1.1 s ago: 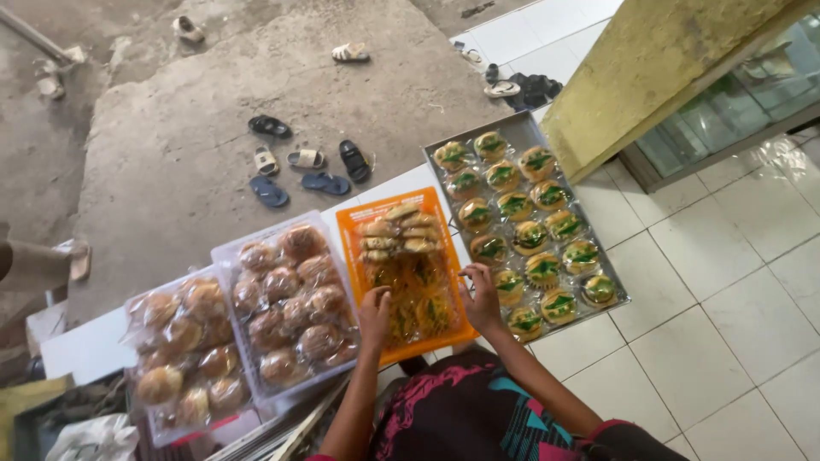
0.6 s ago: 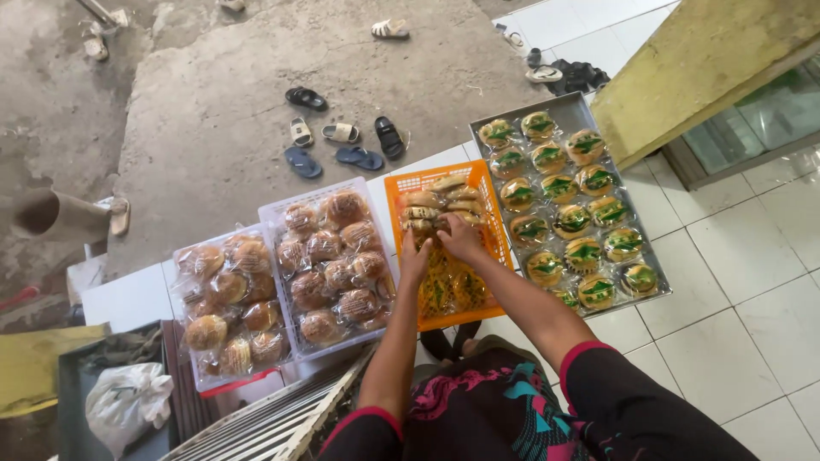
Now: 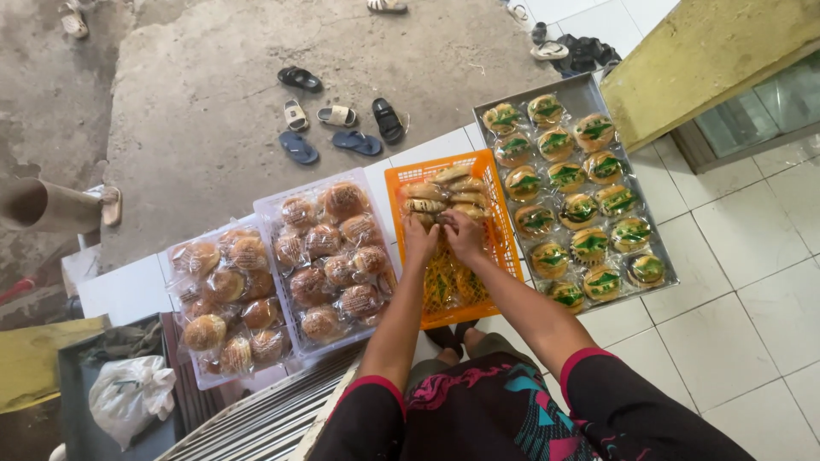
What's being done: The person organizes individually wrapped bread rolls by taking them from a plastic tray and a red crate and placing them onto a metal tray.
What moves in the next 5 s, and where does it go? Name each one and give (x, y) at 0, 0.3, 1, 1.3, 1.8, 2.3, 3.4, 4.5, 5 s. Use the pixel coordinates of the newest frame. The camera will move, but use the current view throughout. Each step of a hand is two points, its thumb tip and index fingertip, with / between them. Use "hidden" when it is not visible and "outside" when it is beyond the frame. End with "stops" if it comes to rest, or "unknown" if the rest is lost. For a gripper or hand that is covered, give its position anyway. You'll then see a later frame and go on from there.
wrapped round bun with green label: hidden hidden (428, 244) (440, 254) (474, 255) (574, 150) (574, 86) (528, 133) (528, 133)
left hand: (436, 226)/(416, 215) (429, 231)/(421, 223) (435, 244)/(419, 245) (430, 253)/(420, 259) (463, 255)/(453, 254) (582, 148)/(570, 146) (578, 96)/(569, 85) (578, 276)/(580, 272) (533, 367)/(529, 362)
right hand: (445, 227)/(442, 213) (442, 228)/(444, 220) (443, 246)/(449, 246) (446, 258)/(458, 246) (502, 248)/(503, 232) (599, 141)/(603, 133) (587, 90)/(598, 72) (617, 284)/(616, 278) (588, 400)/(587, 398)

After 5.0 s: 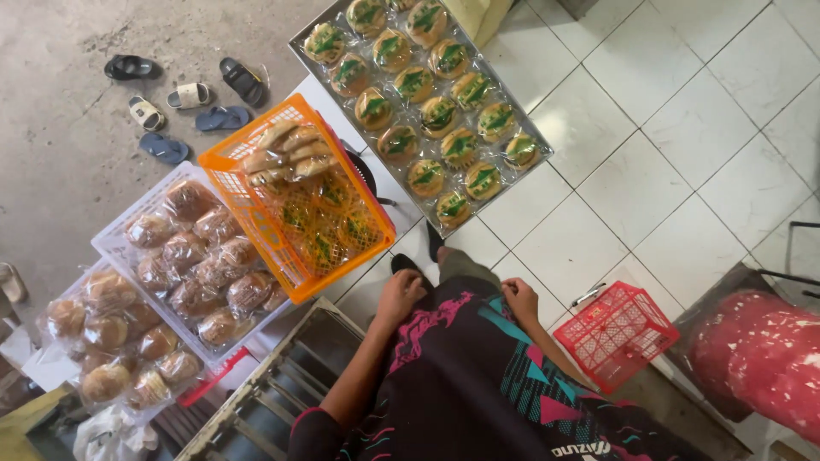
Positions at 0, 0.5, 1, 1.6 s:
left hand: (420, 281)/(418, 277) (381, 301)/(380, 307) (378, 266)/(382, 271) (347, 203)/(350, 210)
right hand: (502, 286)/(502, 284) (532, 275)/(535, 276) (528, 188)/(528, 187) (478, 101)/(482, 108)

